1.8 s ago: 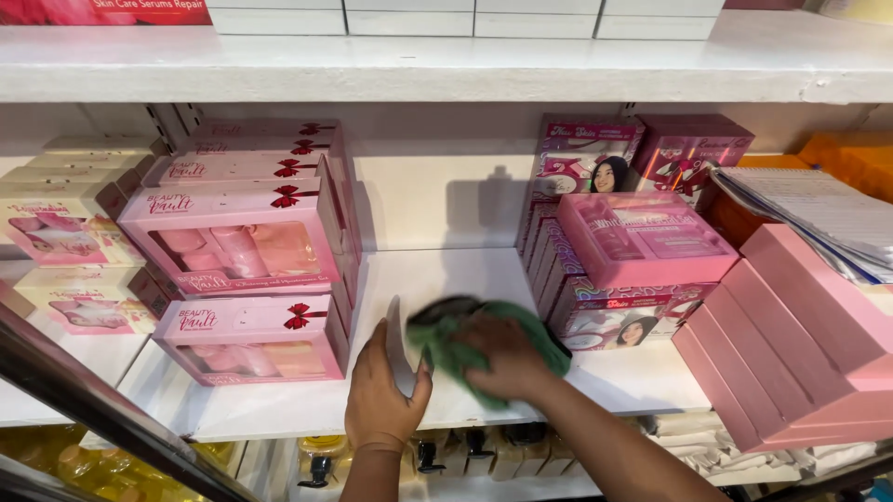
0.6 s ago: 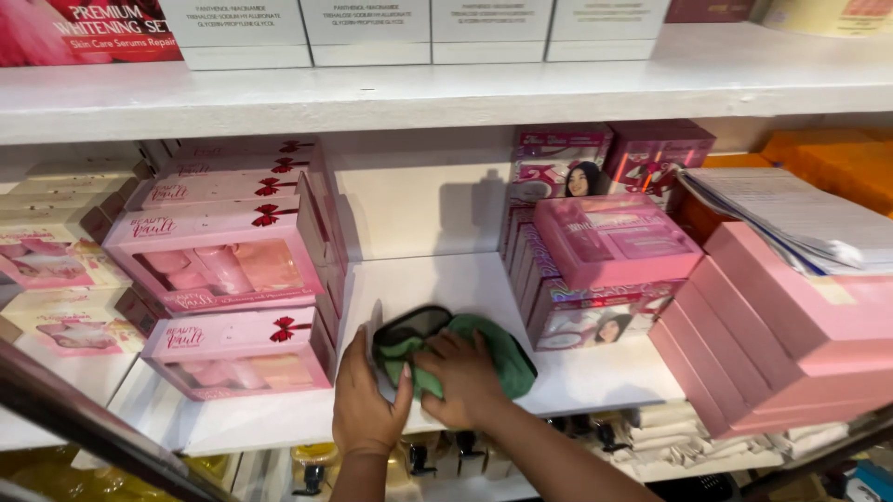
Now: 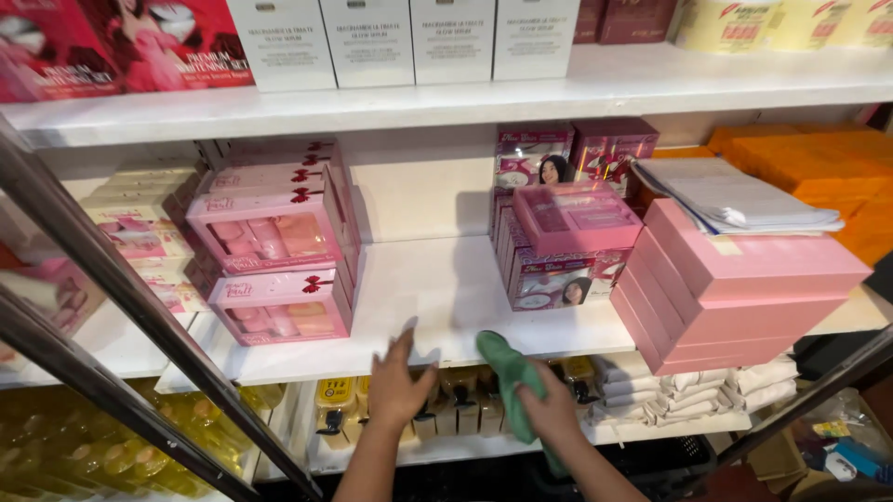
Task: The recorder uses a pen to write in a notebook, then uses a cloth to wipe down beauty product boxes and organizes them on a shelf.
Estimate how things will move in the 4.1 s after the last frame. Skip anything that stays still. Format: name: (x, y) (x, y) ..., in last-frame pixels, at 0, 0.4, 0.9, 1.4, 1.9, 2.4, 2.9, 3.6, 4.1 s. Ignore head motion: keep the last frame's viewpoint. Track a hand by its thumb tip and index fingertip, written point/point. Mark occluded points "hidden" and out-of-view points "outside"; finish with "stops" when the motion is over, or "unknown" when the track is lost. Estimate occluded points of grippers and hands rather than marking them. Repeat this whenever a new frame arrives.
green cleaning cloth: (516, 388) (546, 339) (543, 272) (510, 260) (499, 254) (502, 236) (616, 223) (550, 214) (521, 236)
pink Beauty Vault window box: (265, 230) (265, 230) (265, 230) (270, 223) (280, 222) (412, 225) (518, 246) (499, 259) (493, 267)
left hand: (434, 367)/(410, 325) (570, 339)/(522, 301) (505, 291)/(471, 241) (331, 210)/(318, 168) (334, 205)/(332, 183) (465, 230)/(481, 199) (455, 284)/(427, 230) (475, 237)/(465, 217) (475, 251)/(467, 225)
right hand: (516, 387)/(519, 360) (567, 334)/(545, 324) (543, 277)/(543, 246) (514, 252)/(513, 224) (498, 248)/(502, 221) (473, 285)/(508, 192) (592, 260)/(602, 197) (527, 236)/(536, 181) (531, 250)/(521, 201)

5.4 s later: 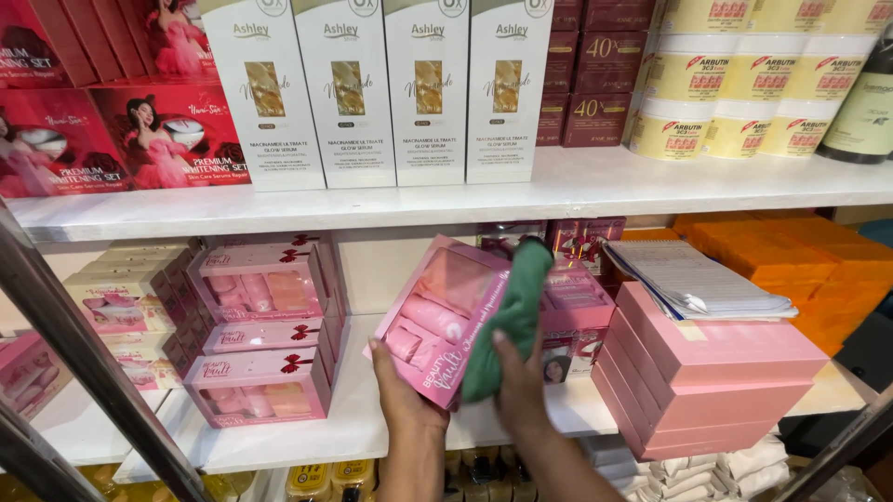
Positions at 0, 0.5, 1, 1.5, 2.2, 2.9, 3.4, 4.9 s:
green cleaning cloth: (511, 315) (547, 305) (504, 374) (503, 382) (463, 318) (500, 391) (512, 388) (512, 398)
pink Beauty Vault window box: (446, 321) (458, 323) (441, 323) (462, 325) (411, 333) (450, 302) (447, 283) (444, 288)
left hand: (374, 340)/(401, 324) (417, 342)/(426, 327) (387, 330)/(392, 331) (402, 334)/(428, 342) (401, 334)/(359, 314) (428, 316)/(402, 287) (430, 296)/(401, 270) (439, 322)/(396, 287)
right hand: (494, 336)/(520, 298) (545, 311)/(544, 286) (537, 343)/(501, 331) (517, 324)/(485, 324) (465, 334)/(477, 295) (508, 392)/(520, 361) (522, 396)/(535, 370) (522, 407)/(538, 381)

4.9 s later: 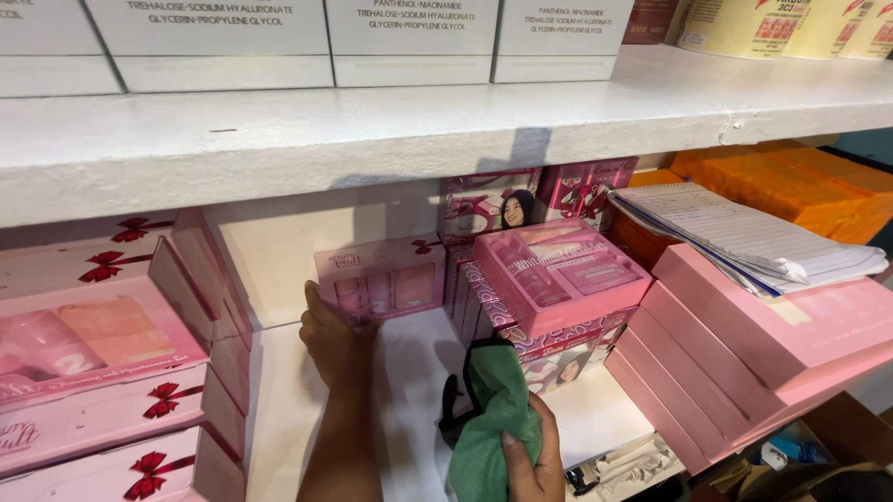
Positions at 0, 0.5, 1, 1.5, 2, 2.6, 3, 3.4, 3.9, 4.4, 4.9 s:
green cleaning cloth: (493, 423) (497, 388) (465, 353) (434, 353) (480, 414) (451, 480) (521, 472) (593, 457) (671, 441) (661, 442) (660, 348)
pink Beauty Vault window box: (382, 280) (391, 306) stops
pink Beauty Vault window box: (119, 477) (119, 477) (119, 477) (138, 474) (377, 418) (370, 420) (402, 452) (542, 391) (570, 382) (594, 412) (527, 373)
left hand: (376, 326)/(308, 284) (374, 350)/(343, 318) (283, 441)/(174, 407) (274, 450)/(257, 412) (488, 461)/(471, 420) (375, 446)/(316, 367) (395, 459)/(361, 400) (506, 430)/(460, 380) (540, 366)/(519, 348) (598, 394)/(542, 333) (455, 342)/(465, 329)
right hand: (508, 434)/(522, 393) (515, 414)/(533, 350) (489, 378)/(496, 305) (454, 373)/(451, 300) (487, 417)/(476, 348) outside/(450, 469) (538, 500)/(516, 428) outside/(582, 466) outside/(636, 395) (609, 479)/(647, 375) (663, 384)/(659, 293)

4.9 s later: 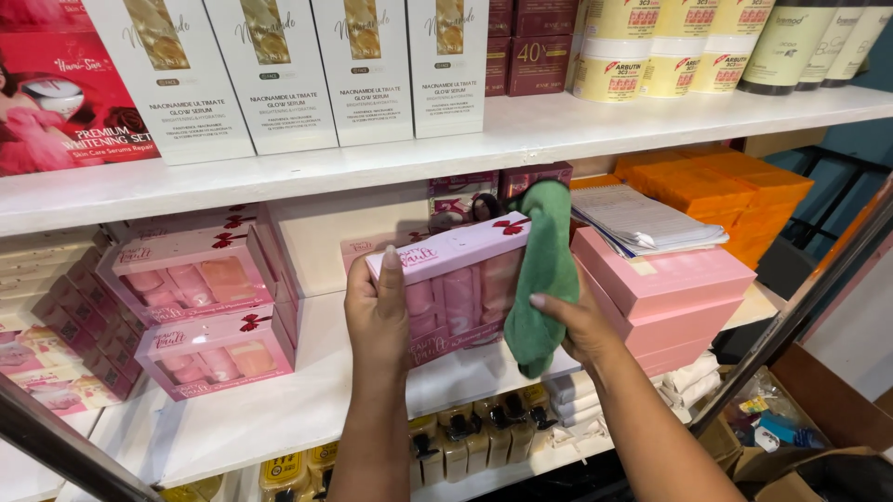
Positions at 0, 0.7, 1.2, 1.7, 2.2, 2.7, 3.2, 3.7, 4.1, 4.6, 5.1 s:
green cleaning cloth: (544, 279) (490, 336) (559, 267) (525, 344) (572, 359) (609, 287) (573, 300) (562, 292) (554, 284) (472, 332) (472, 311)
pink Beauty Vault window box: (453, 290) (465, 257) (461, 285) (465, 277) (540, 300) (516, 280) (536, 282) (530, 299) (463, 297) (384, 304) (391, 277)
left hand: (388, 252)/(404, 255) (433, 291)/(401, 286) (415, 308)/(404, 303) (419, 304)/(436, 299) (469, 303)/(496, 313) (462, 287)/(439, 273) (490, 286)/(478, 260) (507, 298)/(487, 263) (422, 306)/(409, 276) (368, 311)/(345, 287) (369, 289)/(345, 264)
right hand: (539, 297)/(550, 247) (482, 334)/(517, 298) (570, 250)/(555, 234) (548, 321)/(527, 308) (586, 299)/(554, 290) (606, 298)/(625, 265) (554, 346)/(534, 280) (539, 318)/(524, 253) (555, 277)/(564, 242) (477, 319)/(478, 296) (473, 308)/(481, 279)

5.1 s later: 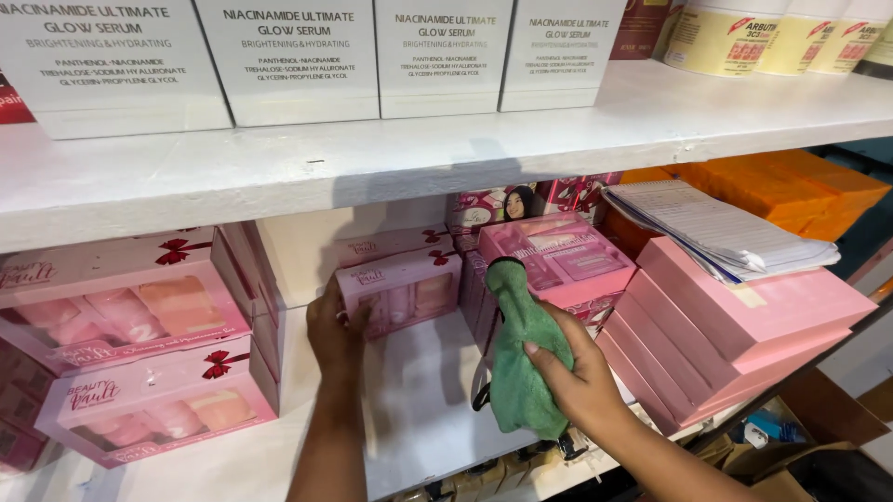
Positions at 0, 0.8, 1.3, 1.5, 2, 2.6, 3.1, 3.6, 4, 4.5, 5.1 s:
green cleaning cloth: (525, 351) (466, 365) (353, 352) (354, 363) (394, 373) (590, 443) (803, 396) (739, 403) (724, 401) (746, 419) (730, 354)
pink Beauty Vault window box: (119, 303) (119, 303) (119, 303) (55, 330) (132, 381) (455, 426) (638, 323) (636, 338) (615, 367) (602, 368) (603, 349)
left hand: (370, 305)/(338, 273) (329, 346)/(295, 322) (235, 300)/(119, 253) (203, 296)/(135, 282) (305, 350)/(189, 391) (565, 445)/(405, 420) (545, 416)/(485, 314) (577, 391)/(522, 329) (600, 418)/(536, 338) (595, 430)/(547, 347) (562, 408)/(508, 336)
right hand: (529, 348)/(533, 307) (473, 363)/(466, 304) (371, 363)/(356, 282) (370, 371)/(355, 292) (417, 388)/(403, 298) (552, 456)/(611, 377) (788, 365)/(781, 301) (637, 434)/(661, 324) (658, 399)/(696, 295) (702, 404)/(722, 297) (724, 333)/(767, 260)

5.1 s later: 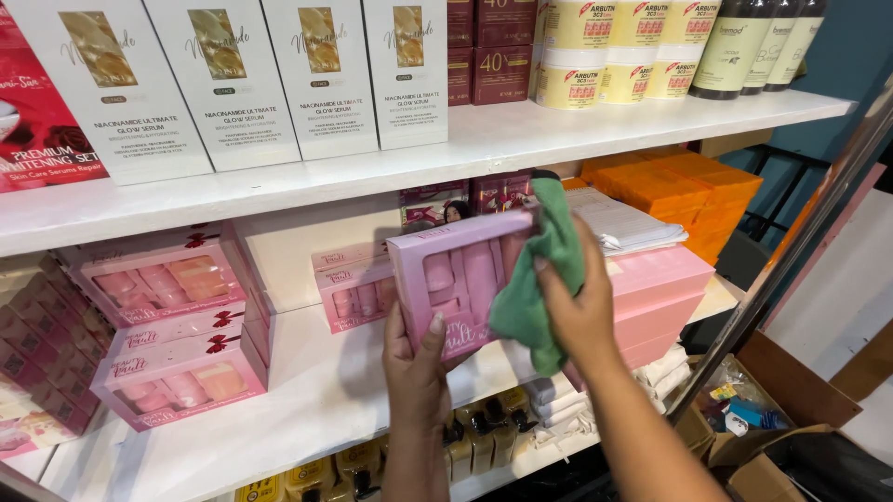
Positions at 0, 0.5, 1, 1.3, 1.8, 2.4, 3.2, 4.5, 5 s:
green cleaning cloth: (544, 279) (562, 296) (537, 347) (571, 310) (553, 356) (536, 382) (546, 351) (464, 300) (454, 301)
pink Beauty Vault window box: (467, 283) (494, 268) (494, 281) (494, 273) (485, 293) (488, 287) (448, 335) (380, 298) (378, 299)
left hand: (437, 319)/(416, 285) (470, 319)/(452, 297) (458, 326)/(449, 307) (437, 318)/(451, 309) (416, 320)/(430, 318) (416, 321)/(433, 317) (440, 357)/(402, 318) (372, 320)/(328, 288) (371, 328)/(316, 302)
right hand: (538, 265)/(560, 217) (538, 300)/(571, 256) (537, 326)/(529, 313) (584, 286)/(549, 285) (553, 298)/(523, 290) (546, 321)/(522, 315) (532, 349)/(539, 311) (459, 297)/(467, 270) (454, 300)/(458, 266)

